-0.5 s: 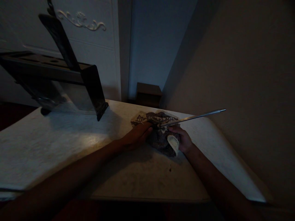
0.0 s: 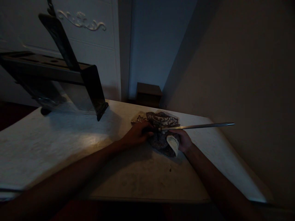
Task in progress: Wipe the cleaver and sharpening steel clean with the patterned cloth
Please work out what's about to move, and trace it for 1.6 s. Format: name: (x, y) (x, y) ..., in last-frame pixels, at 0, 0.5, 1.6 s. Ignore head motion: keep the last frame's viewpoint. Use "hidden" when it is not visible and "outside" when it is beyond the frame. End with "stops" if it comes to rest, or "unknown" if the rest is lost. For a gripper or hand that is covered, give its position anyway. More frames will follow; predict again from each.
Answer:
sharpening steel with black handle: (189, 127) (190, 130) (187, 121)

